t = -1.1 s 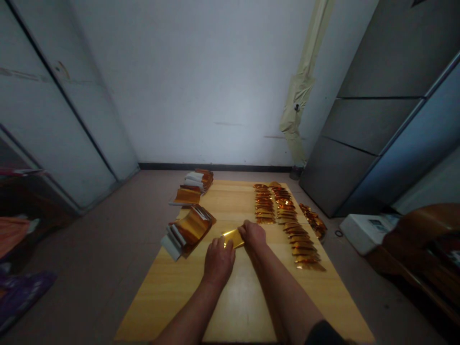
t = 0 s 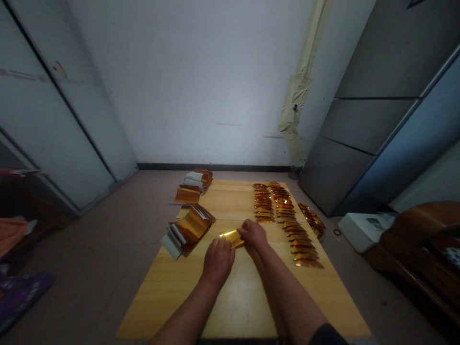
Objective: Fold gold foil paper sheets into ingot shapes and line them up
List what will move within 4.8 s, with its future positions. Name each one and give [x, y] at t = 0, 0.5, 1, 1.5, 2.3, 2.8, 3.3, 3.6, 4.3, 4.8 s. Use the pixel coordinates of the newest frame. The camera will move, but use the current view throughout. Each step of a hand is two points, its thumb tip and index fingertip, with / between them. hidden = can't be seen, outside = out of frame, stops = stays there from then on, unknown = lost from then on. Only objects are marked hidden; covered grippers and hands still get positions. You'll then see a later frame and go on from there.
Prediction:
left hand: [232, 248]/[230, 246] [229, 247]/[230, 247] [228, 248]/[229, 248] [227, 247]/[228, 247] [230, 230]/[228, 227] [232, 236]/[230, 233] [231, 236]/[231, 228] [229, 237]/[231, 227] [232, 237]/[232, 240] [233, 239]/[233, 243]

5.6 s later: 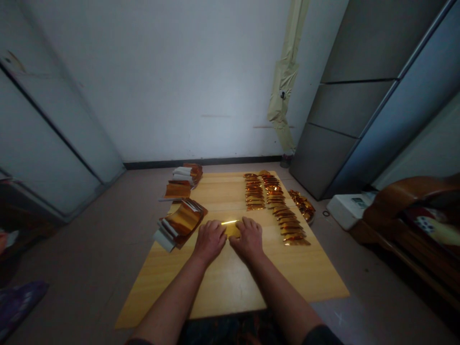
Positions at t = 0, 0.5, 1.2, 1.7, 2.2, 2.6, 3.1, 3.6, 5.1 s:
left hand: [224, 235]/[227, 230] [223, 235]/[227, 228] [222, 236]/[228, 228] [215, 239]/[227, 228] [214, 238]/[227, 228] [214, 238]/[226, 228] [218, 237]/[226, 228] [216, 235]/[218, 218] [219, 233]/[219, 233]
right hand: [233, 236]/[235, 224] [244, 236]/[238, 228] [234, 236]/[227, 235] [239, 239]/[230, 240] [230, 236]/[229, 235] [233, 237]/[230, 236] [242, 230]/[239, 217] [242, 232]/[237, 228] [241, 231]/[239, 230]

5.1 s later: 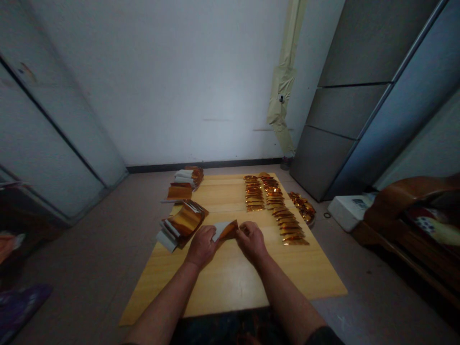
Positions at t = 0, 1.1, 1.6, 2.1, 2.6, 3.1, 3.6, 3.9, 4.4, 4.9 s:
left hand: [219, 233]/[220, 234] [212, 233]/[219, 221] [220, 239]/[221, 232] [220, 235]/[223, 231] [219, 226]/[221, 231] [219, 227]/[219, 219] [219, 227]/[221, 220] [219, 227]/[221, 222] [221, 227]/[221, 229] [220, 229]/[220, 232]
right hand: [241, 231]/[239, 231] [234, 235]/[232, 238] [238, 235]/[234, 237] [236, 237]/[229, 229] [237, 226]/[233, 226] [237, 226]/[235, 225] [238, 226]/[236, 220] [239, 225]/[236, 225] stops

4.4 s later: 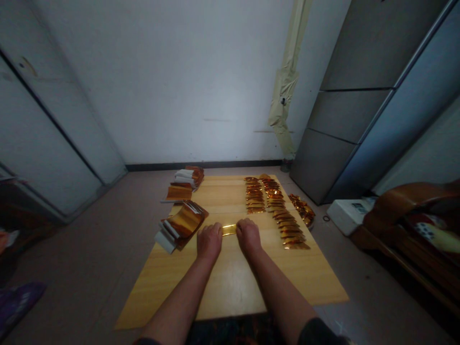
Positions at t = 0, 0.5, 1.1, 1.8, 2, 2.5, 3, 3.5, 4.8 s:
left hand: [220, 229]/[220, 231] [220, 230]/[220, 233] [223, 236]/[225, 238] [219, 240]/[223, 239] stops
right hand: [239, 227]/[237, 229] [240, 227]/[238, 230] [240, 230]/[235, 232] [228, 231]/[234, 228] [234, 233]/[235, 230] [242, 232]/[237, 230] [248, 233]/[240, 229] [239, 235]/[235, 226] [234, 231]/[233, 230]

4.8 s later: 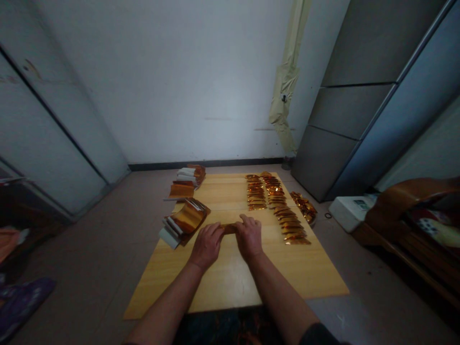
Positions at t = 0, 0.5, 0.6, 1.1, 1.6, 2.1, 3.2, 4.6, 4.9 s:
right hand: [236, 227]/[235, 226] [235, 231]/[233, 232] [236, 233]/[234, 234] [242, 236]/[236, 237] [243, 234]/[239, 239] [243, 229]/[244, 234] [242, 228]/[243, 230] [238, 232]/[239, 230] [244, 232]/[241, 233]

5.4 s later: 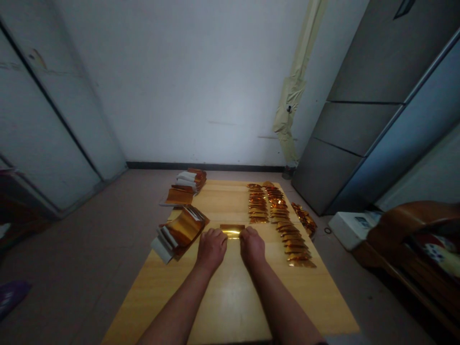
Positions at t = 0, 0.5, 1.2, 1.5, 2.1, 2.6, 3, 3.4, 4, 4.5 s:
right hand: [243, 236]/[241, 240] [232, 242]/[232, 238] [241, 238]/[241, 241] [241, 238]/[241, 239] [237, 241]/[237, 245] [246, 239]/[245, 242] [232, 246]/[229, 245] stops

